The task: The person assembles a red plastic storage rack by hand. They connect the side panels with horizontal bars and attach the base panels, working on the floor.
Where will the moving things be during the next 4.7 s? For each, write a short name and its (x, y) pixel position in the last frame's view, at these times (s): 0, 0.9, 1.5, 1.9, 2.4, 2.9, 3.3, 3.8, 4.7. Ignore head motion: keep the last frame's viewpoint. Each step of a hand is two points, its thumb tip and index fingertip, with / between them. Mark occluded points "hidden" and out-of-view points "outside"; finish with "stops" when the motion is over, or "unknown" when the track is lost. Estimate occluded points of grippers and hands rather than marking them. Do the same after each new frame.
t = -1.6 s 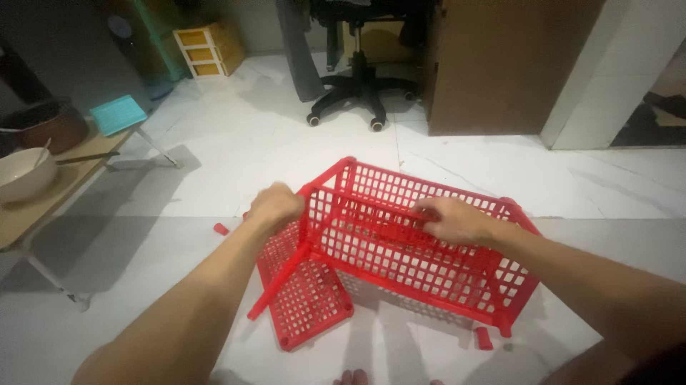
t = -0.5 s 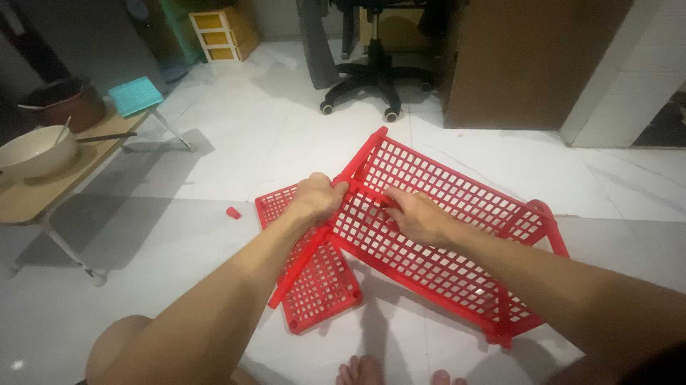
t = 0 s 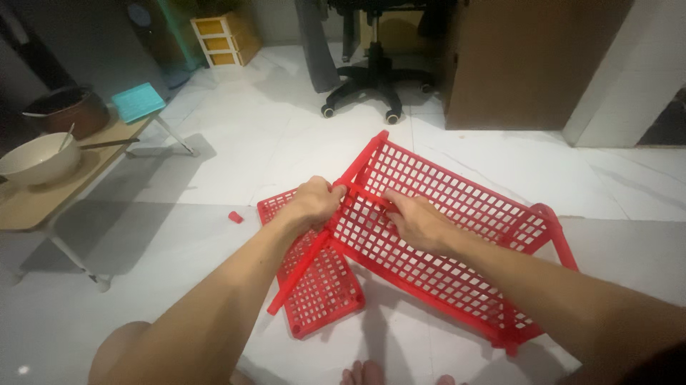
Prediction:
red plastic rack with lattice shelves: (442, 241) (445, 233) (442, 232) (443, 227) (444, 227) (440, 216) (427, 208) stops
red plastic rod: hidden (298, 252) (346, 294) (364, 266) stops
red plastic rod: (298, 273) (289, 280) (299, 254) (305, 236) (299, 252) (295, 263) (294, 265) (295, 266) (344, 247)
red plastic rod: (362, 159) (368, 152) (377, 141) (384, 137) (385, 136) (384, 127) (380, 121) (389, 125) (392, 123)
left hand: (342, 187)/(335, 206) (344, 181)/(349, 202) (355, 233)/(353, 241) (361, 243)/(348, 245) (333, 208)/(325, 195) (326, 209)/(323, 228) (322, 208)/(314, 215) (325, 204)/(329, 219) (342, 246)/(340, 256)
right hand: (389, 214)/(383, 211) (379, 200)/(373, 201) (386, 188)/(380, 188) (393, 186)/(388, 191) (394, 185)/(389, 188) (400, 183)/(393, 181) (394, 180)/(387, 168) (388, 181)/(388, 176) (390, 184)/(387, 180)

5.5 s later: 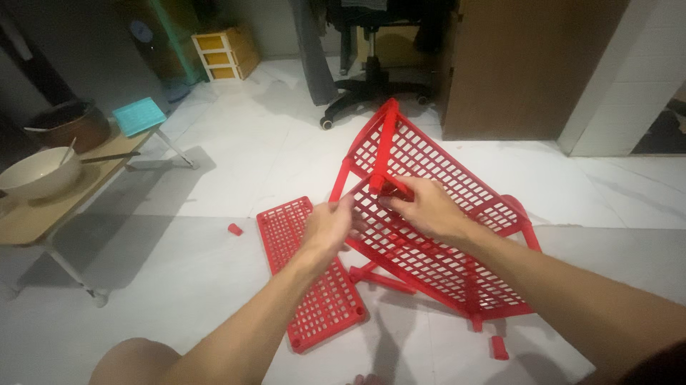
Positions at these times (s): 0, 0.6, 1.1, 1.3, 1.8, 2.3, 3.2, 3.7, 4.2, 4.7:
red plastic rack with lattice shelves: (431, 217) (434, 224) (439, 218) (439, 219) (440, 221) (428, 226) (395, 243) (403, 240) (404, 238) (398, 239)
red plastic rod: (385, 143) (375, 153) (392, 140) (394, 139) (395, 138) (387, 154) (377, 205) (413, 192) (413, 183) (437, 184)
red plastic rod: (339, 185) (340, 191) (346, 184) (346, 182) (347, 183) (336, 201) (352, 298) (380, 290) (389, 289) (370, 290)
red U-shaped plastic handle: (363, 130) (359, 140) (371, 128) (371, 129) (370, 126) (354, 140) (296, 188) (303, 184) (298, 186) (294, 187)
left hand: (350, 196)/(360, 216) (361, 185)/(376, 206) (376, 181)/(389, 189) (379, 180)/(393, 193) (373, 183)/(382, 210) (348, 201)/(315, 203) (333, 192)/(329, 191) (362, 182)/(363, 181) (355, 177)/(356, 180) (347, 178)/(350, 181)
right hand: (388, 201)/(383, 193) (386, 200)/(374, 192) (374, 169)/(373, 191) (381, 166)/(376, 187) (387, 152)/(380, 172) (383, 167)/(376, 190) (410, 235)/(421, 244) (399, 187)/(411, 211) (397, 194)/(407, 179) (424, 199)/(434, 182)

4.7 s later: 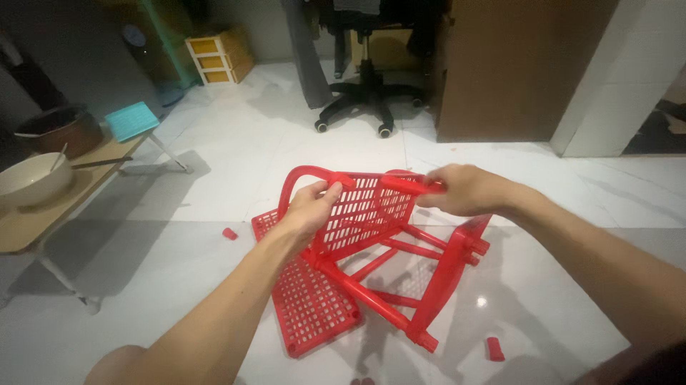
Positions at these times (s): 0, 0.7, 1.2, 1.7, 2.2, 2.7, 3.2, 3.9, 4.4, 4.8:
red plastic rack with lattice shelves: (391, 244) (404, 253) (424, 257) (429, 255) (442, 252) (441, 236) (441, 238) (438, 234) (438, 229) (437, 211)
red plastic rod: (427, 188) (433, 280) (439, 376) stops
red plastic rod: (364, 295) (391, 312) (414, 311) (426, 315) (453, 308) (461, 291) (463, 295) (463, 287) (460, 283) (462, 259)
red U-shaped plastic handle: (286, 192) (293, 206) (310, 214) (313, 252) (319, 247) (319, 244) (318, 249) (312, 251) (321, 261) (313, 214)
left hand: (339, 183)/(343, 186) (354, 193)/(354, 202) (366, 199)/(365, 203) (367, 204)/(352, 184) (380, 202)/(383, 185) (378, 196)/(377, 184) (381, 207)/(385, 204) (378, 196)/(380, 194) (368, 196)/(356, 174) (388, 283)/(381, 252)
right hand: (416, 203)/(426, 186) (420, 214)/(419, 203) (381, 182)/(381, 187) (383, 202)/(380, 190) (395, 192)/(394, 187) (389, 190)/(393, 184) (385, 199)/(388, 205) (384, 190)/(384, 197) (387, 185)/(383, 193) (393, 159)/(387, 164)

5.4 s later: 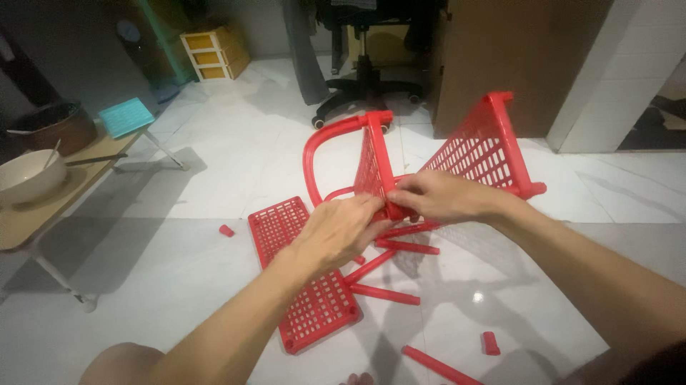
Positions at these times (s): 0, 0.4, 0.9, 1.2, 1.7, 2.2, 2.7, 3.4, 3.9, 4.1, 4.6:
red plastic rack with lattice shelves: (434, 171) (433, 171) (435, 171) (437, 170) (436, 176) (430, 173) (428, 175) (422, 180) stops
red plastic rod: hidden hidden hidden hidden hidden (409, 201) (405, 204) (437, 206) (441, 206) (443, 213) (430, 199)
red U-shaped plastic handle: (309, 166) (308, 165) (306, 174) (295, 199) (348, 251) (414, 277) stops
left hand: (390, 222)/(379, 208) (388, 223)/(373, 212) (388, 221)/(376, 212) (371, 234)/(361, 228) (350, 235)/(341, 235) (378, 175)/(364, 187) (374, 176)/(362, 170) (364, 175)/(351, 174) (357, 172)/(347, 172) (358, 171)/(345, 167) (358, 170)/(337, 156)
right hand: (391, 196)/(391, 207) (395, 209)/(383, 203) (397, 209)/(391, 207) (397, 209)/(390, 205) (391, 228)/(384, 213) (389, 218)/(386, 199) (382, 213)/(390, 213) (370, 214)/(370, 209) (375, 218)/(386, 206) (386, 229)/(388, 209) (431, 211)/(434, 197)

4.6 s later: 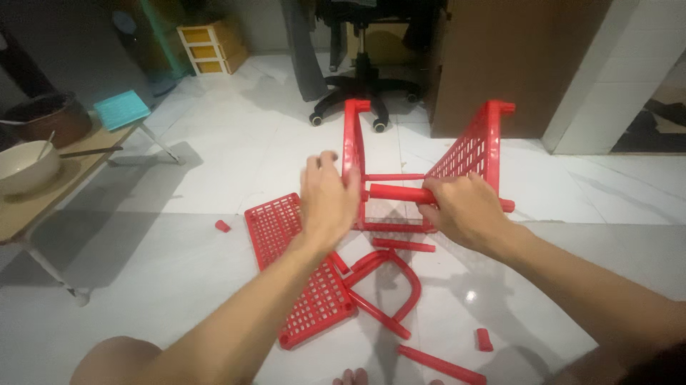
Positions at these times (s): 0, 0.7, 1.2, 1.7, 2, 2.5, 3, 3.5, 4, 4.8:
red plastic rack with lattice shelves: (418, 174) (402, 175) (389, 175) (382, 176) (381, 175) (379, 176) (382, 178) (383, 176) (389, 177) (384, 180)
red plastic rod: (427, 197) (406, 200) (387, 208) (377, 223) (377, 223) (379, 225) (377, 230) (376, 230) (366, 242) (346, 250)
left hand: (355, 167)/(335, 153) (381, 209)/(383, 188) (419, 225)/(409, 202) (433, 232)/(418, 220) (437, 229)/(419, 220) (435, 224)/(424, 229) (433, 234)/(419, 222) (430, 233)/(424, 215) (413, 240)/(408, 224) (378, 235)/(373, 215)
right hand: (427, 209)/(430, 195) (455, 165)/(471, 147) (445, 163)/(450, 184) (433, 173)/(437, 196) (433, 171)/(438, 195) (432, 173)/(437, 197) (428, 177)/(431, 196) (429, 175)/(431, 196) (445, 171)/(439, 188) (431, 187)/(427, 198)

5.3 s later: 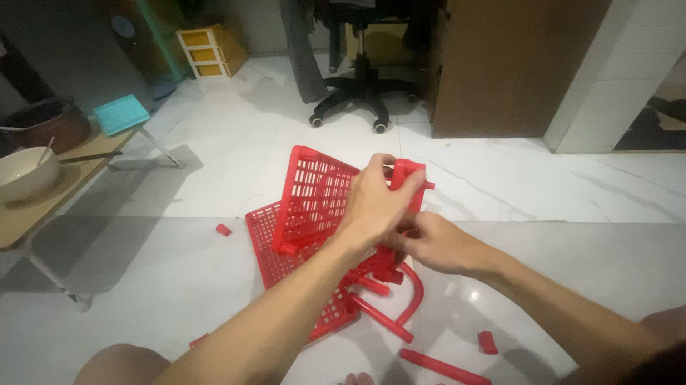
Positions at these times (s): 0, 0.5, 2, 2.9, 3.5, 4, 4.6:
red plastic rack with lattice shelves: (356, 212) (346, 205) (363, 237) (362, 201) (360, 158) (376, 175) (392, 176)
left hand: (418, 176)/(391, 164) (385, 191)/(380, 187) (318, 241)/(300, 242) (301, 180)/(284, 176) (315, 166)/(291, 154) (328, 186)/(312, 181) (346, 186)/(326, 186)
right hand: (387, 238)/(382, 242) (410, 209)/(399, 221) (427, 230)/(429, 232) (452, 217)/(447, 216) (434, 179)/(430, 168) (433, 190)/(451, 207) (364, 172)/(369, 153)

